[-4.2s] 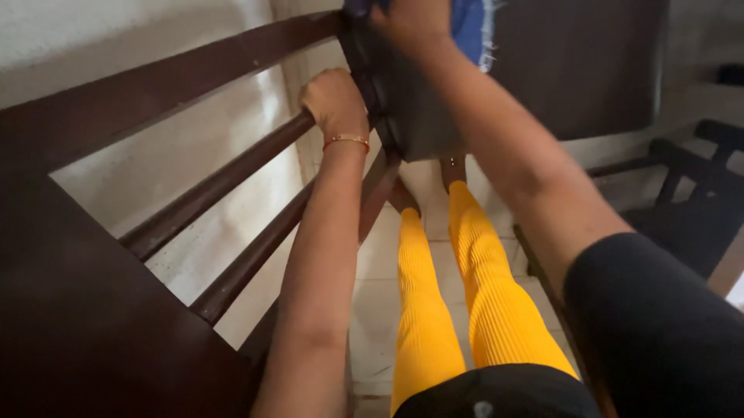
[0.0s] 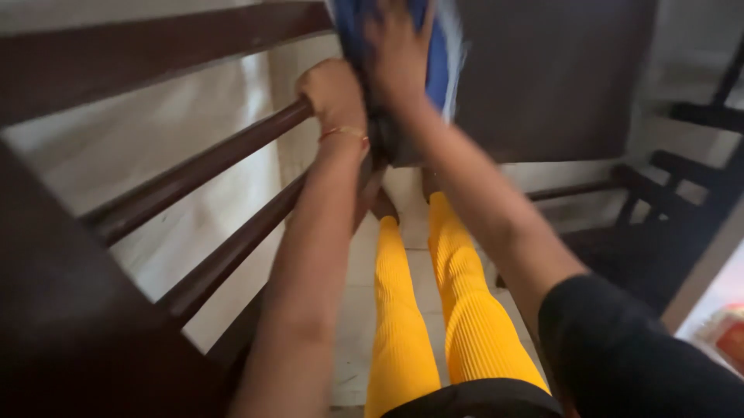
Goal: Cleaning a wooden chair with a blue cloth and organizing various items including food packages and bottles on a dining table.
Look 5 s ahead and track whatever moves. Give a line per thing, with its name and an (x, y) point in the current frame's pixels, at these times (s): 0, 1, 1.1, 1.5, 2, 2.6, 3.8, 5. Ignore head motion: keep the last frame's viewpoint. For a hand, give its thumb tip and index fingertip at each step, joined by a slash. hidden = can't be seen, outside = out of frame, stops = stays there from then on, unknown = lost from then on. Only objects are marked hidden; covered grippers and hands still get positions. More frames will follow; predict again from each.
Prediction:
blue cloth: (424, 58) (430, 117) (430, 122) (432, 142) (593, 32) (452, 150) (302, 77) (420, 288)
wooden chair with black seat: (314, 145) (336, 117) (337, 119) (335, 118) (344, 109) (360, 95) hidden (414, 207)
left hand: (332, 70)/(332, 84) (344, 73)/(349, 88) (348, 74)/(350, 89) (360, 67)/(344, 84) (362, 60)/(372, 72) (376, 48)/(375, 56) unknown

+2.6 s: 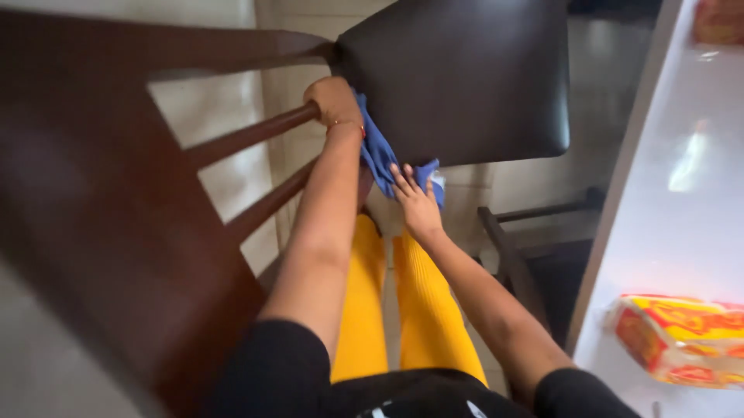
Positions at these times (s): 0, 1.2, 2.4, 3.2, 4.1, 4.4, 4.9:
blue cloth: (395, 168) (216, 107) (317, 250) (331, 211) (302, 409) outside (347, 385)
wooden chair with black seat: (325, 128) (164, 228) (238, 162) (176, 283) (245, 313) (245, 313) (379, 307)
left hand: (330, 92)/(331, 98) outside (194, 362)/(30, 318) outside outside outside (237, 160)/(181, 80)
right hand: (405, 200)/(393, 183) (188, 97)/(217, 50) (287, 304)/(310, 253) (337, 209)/(332, 192) outside/(315, 350) outside/(294, 347) outside/(340, 385)

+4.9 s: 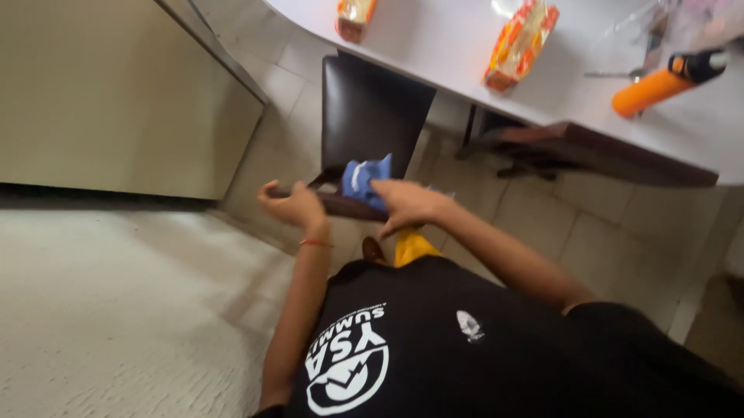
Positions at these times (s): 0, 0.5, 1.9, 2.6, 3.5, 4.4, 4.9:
blue cloth: (367, 181) (424, 171) (445, 45) (463, 35) (731, 150) outside outside
wooden chair with black seat: (349, 163) (390, 154) (410, 68) (411, 66) (399, 70) stops
bread loaf in orange wrapper: (520, 46) (520, 46) (520, 46) (520, 46) (533, 35) (522, 60) (557, 54)
left hand: (295, 184)/(271, 181) (354, 154)/(324, 149) (414, 21)/(407, 31) (414, 13)/(408, 23) (569, 33)/outside (559, 73)/(553, 26) (598, 54)/outside
right hand: (381, 233)/(376, 191) (429, 201)/(435, 172) (440, 77)/(454, 51) (450, 65)/(469, 36) outside outside outside

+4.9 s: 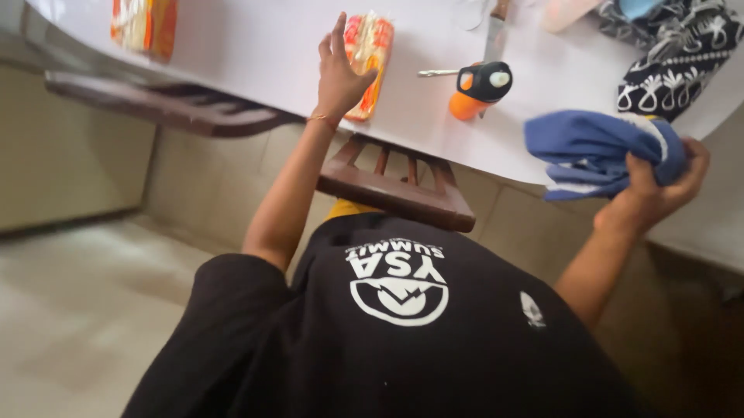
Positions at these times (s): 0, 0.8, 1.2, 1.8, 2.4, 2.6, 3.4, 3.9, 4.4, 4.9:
blue cloth: (602, 151) (305, 77) (243, 81) (229, 101) (209, 82) (207, 83) (211, 85) (313, 177) (378, 301) (488, 337)
bread loaf in orange wrapper: (144, 26) (144, 26) (144, 26) outside outside (177, 9) (170, 16) stops
left hand: (375, 77)/(340, 18) (66, 131)/(54, 112) (39, 94)/(19, 68) (58, 1)/outside (148, 14)/outside (155, 23)/outside outside outside outside (364, 184)/(377, 166)
right hand: (633, 157)/(682, 142) (260, 86)/(258, 60) (151, 43)/(169, 29) (150, 67)/(177, 66) (127, 24)/(150, 23) (121, 22)/(140, 20) (134, 42)/(155, 36) (253, 143)/(264, 128) (379, 303)/(398, 304) (515, 346)/(522, 350)

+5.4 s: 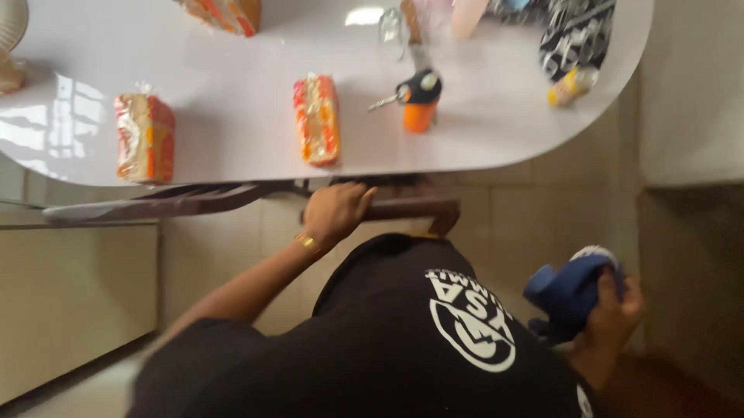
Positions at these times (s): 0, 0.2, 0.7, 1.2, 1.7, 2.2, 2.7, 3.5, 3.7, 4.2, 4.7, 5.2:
blue cloth: (570, 293) (597, 257) (605, 152) (495, 59) (480, 62) (480, 84) stops
orange bottle with black lid: (421, 102) (421, 102) (421, 102) (421, 102) (421, 102) (410, 98) (393, 117) (318, 61) (307, 57) outside outside outside
left hand: (373, 192)/(360, 201) (376, 183)/(367, 188) (363, 176)/(360, 181) (439, 146)/(438, 142) (436, 152)/(438, 151) (410, 199)/(417, 184) (273, 201)/(278, 184) (134, 100)/(148, 91) (125, 98)/(139, 88) (159, 30)/(170, 12) (191, 30)/(205, 18) (172, 48)/(186, 35)
right hand: (605, 272)/(606, 278) (635, 228)/(636, 228) (644, 100)/(643, 95) (538, 55)/(535, 38) (497, 101)/(485, 91) (405, 116)/(417, 86) (387, 126)/(398, 101) (301, 70)/(317, 44) (289, 67)/(301, 38) outside outside outside

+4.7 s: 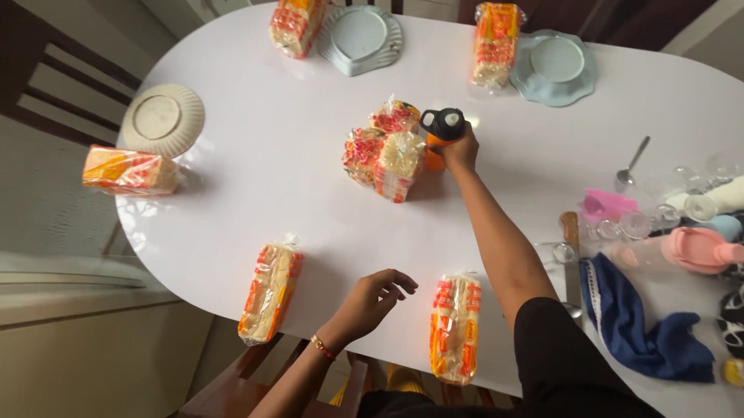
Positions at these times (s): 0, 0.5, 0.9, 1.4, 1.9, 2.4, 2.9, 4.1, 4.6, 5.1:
translucent bottle with pink lid: (680, 252) (680, 252) (680, 252) (680, 252) (680, 252) (680, 252) (680, 252) (638, 303) (456, 215) (434, 173)
left hand: (394, 296)/(412, 287) (376, 326)/(395, 318) outside outside outside (439, 378)/(461, 366) (455, 394)/(478, 380) (518, 343)/(535, 315) (463, 238)/(452, 194) (425, 226)/(409, 197)
right hand: (428, 146)/(452, 127) (445, 194)/(469, 166) outside outside outside outside outside (658, 318)/(703, 275) (455, 231)/(470, 190) (434, 192)/(445, 151)

